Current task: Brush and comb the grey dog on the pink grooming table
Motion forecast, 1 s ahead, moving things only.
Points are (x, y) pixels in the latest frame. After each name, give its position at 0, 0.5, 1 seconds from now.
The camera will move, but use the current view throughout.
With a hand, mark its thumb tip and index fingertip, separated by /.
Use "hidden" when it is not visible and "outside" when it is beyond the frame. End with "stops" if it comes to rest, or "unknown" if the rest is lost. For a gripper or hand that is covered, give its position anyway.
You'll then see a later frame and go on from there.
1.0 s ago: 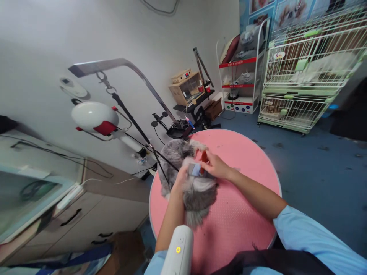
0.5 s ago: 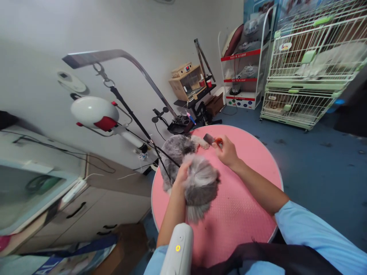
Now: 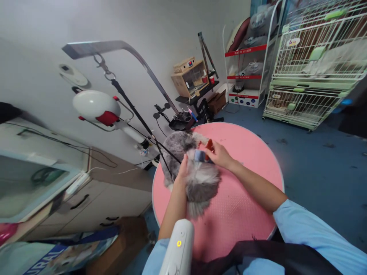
slicker brush with orange-brown handle: (204, 151) (201, 158) (216, 143)

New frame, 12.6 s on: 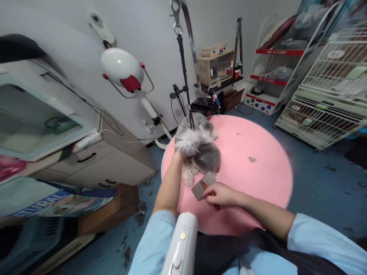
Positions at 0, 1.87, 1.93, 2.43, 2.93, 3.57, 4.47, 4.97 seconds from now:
slicker brush with orange-brown handle: (206, 189) (227, 165) (227, 175) (227, 202) (227, 143) (218, 140) (240, 139) (229, 142)
fluffy grey dog: hidden hidden (208, 139) (212, 139) (205, 147) (198, 145) (206, 146) (206, 145)
right hand: (208, 188)/(198, 188) (222, 186)/(217, 184) (223, 187)/(219, 187) (227, 208)/(224, 208) (217, 152)/(221, 147) (207, 149)/(209, 149) (233, 142)/(234, 145) (225, 142)/(227, 145)

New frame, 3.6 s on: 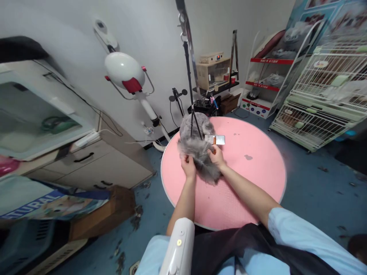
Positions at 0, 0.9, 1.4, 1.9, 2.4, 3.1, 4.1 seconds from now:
slicker brush with orange-brown handle: (217, 141) (237, 138) (227, 141) (219, 145) (214, 151) (226, 133) (221, 150)
fluffy grey dog: (198, 145) (205, 146) (205, 144) (204, 145) (203, 145) (207, 147) (205, 144)
right hand: (206, 149)/(208, 149) (231, 140)/(231, 144) (223, 141)/(226, 143) (219, 140)/(221, 140) (217, 138)/(219, 139) (221, 131)/(223, 133) (226, 140)/(227, 140)

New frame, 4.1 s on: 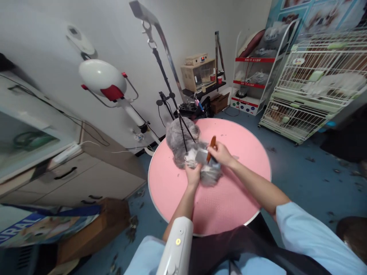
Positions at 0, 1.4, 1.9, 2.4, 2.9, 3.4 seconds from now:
slicker brush with orange-brown handle: (208, 154) (202, 138) (208, 149) (208, 157) (196, 153) (200, 144)
right hand: (211, 144)/(212, 144) (200, 140)/(201, 138) (209, 145)/(210, 143) (211, 146)/(212, 145) (196, 141)/(197, 140) (198, 140)/(200, 139)

